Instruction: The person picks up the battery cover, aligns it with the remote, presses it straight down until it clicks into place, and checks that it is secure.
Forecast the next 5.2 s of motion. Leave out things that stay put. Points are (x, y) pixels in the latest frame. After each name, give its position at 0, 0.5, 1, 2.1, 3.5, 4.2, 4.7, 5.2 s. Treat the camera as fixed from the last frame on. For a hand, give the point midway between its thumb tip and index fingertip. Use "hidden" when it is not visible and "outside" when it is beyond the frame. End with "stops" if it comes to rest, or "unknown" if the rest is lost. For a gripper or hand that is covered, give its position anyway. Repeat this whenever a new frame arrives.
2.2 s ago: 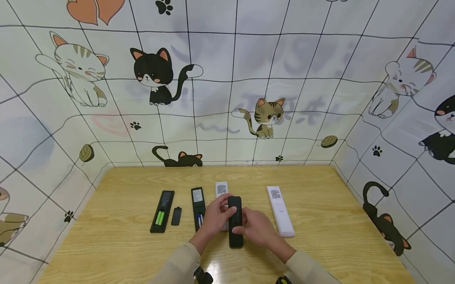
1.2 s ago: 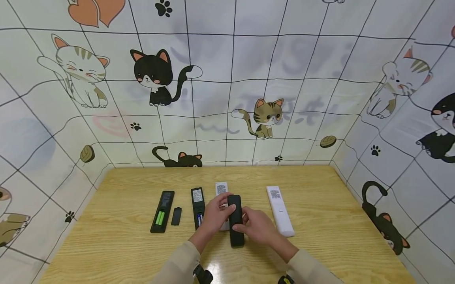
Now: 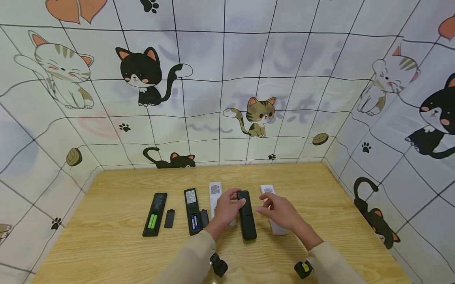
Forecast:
plain black remote: (247, 215) (253, 213) (258, 214) stops
left hand: (246, 194) (251, 193) (254, 194) (256, 198) (213, 184) (216, 188) stops
right hand: (261, 205) (273, 204) (278, 203) (277, 204) (242, 206) (232, 214) stops

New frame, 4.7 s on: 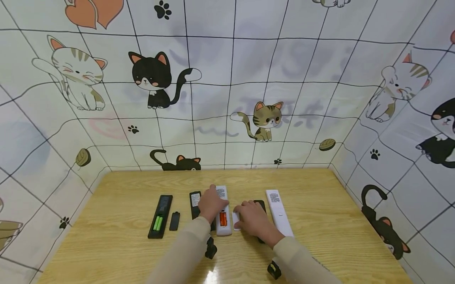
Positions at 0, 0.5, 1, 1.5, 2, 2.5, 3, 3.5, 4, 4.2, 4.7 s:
white battery cover: (236, 219) (236, 220) (237, 220) (238, 221) (243, 220) (242, 225) (242, 228) (234, 231) (227, 230) stops
right hand: (237, 220) (237, 220) (238, 221) (240, 220) (244, 216) (244, 220) (244, 223) (237, 225) (228, 226) stops

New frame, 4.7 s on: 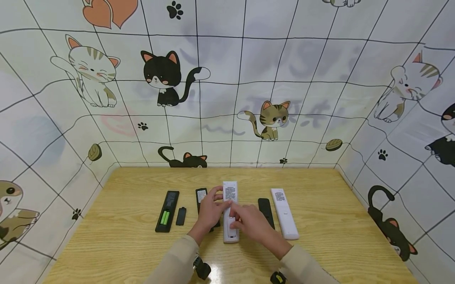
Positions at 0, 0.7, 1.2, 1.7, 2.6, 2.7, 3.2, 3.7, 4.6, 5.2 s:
right hand: (233, 222) (234, 225) (233, 223) (233, 223) (234, 220) (236, 218) (241, 213) (236, 216) stops

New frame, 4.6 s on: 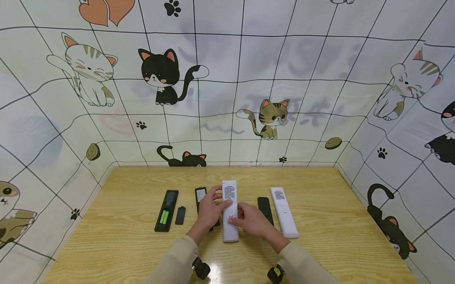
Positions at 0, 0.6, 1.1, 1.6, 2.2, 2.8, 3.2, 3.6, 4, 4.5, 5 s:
white remote with orange batteries: (230, 211) (230, 211) (230, 211) (229, 211) (229, 210) (234, 210) (238, 211) (241, 211) (246, 212) stops
white battery cover: (231, 226) (231, 227) (231, 227) (230, 226) (231, 225) (235, 226) (240, 226) (243, 227) (248, 226) stops
left hand: (231, 193) (231, 193) (231, 193) (231, 194) (231, 192) (235, 192) (239, 192) (241, 194) (244, 195) (247, 197) (246, 199)
right hand: (235, 218) (235, 218) (233, 217) (233, 218) (234, 216) (238, 216) (244, 210) (254, 207) (265, 204) (270, 206) (270, 206)

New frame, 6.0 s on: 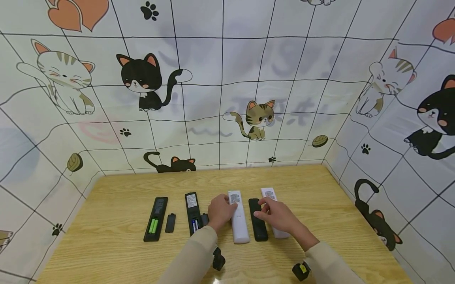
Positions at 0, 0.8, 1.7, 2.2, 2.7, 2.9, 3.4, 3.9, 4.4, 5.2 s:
left hand: (235, 202) (223, 196) (202, 194) (190, 199) (191, 201) (192, 200) (194, 200) (193, 200) (193, 200) (196, 193)
right hand: (259, 209) (253, 208) (238, 212) (220, 215) (212, 219) (210, 218) (207, 220) (207, 220) (209, 219) (212, 209)

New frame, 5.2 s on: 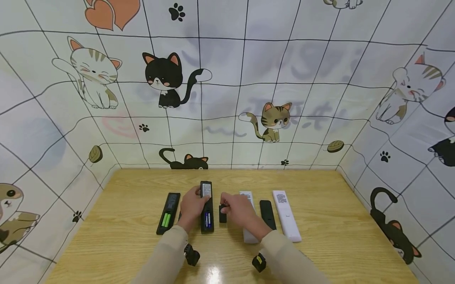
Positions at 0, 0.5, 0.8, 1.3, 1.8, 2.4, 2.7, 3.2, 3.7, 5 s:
black remote with blue batteries: (207, 207) (215, 205) (221, 209) (225, 212) stops
black battery cover: (223, 214) (233, 211) (239, 213) (244, 215) (238, 218) (229, 221) (227, 221) (226, 223) (226, 226) (226, 229)
left hand: (208, 191) (216, 189) (222, 192) (227, 196) stops
right hand: (224, 208) (234, 205) (239, 207) (244, 210) (239, 213) (230, 216) (228, 216) (227, 218) (227, 221) (227, 224)

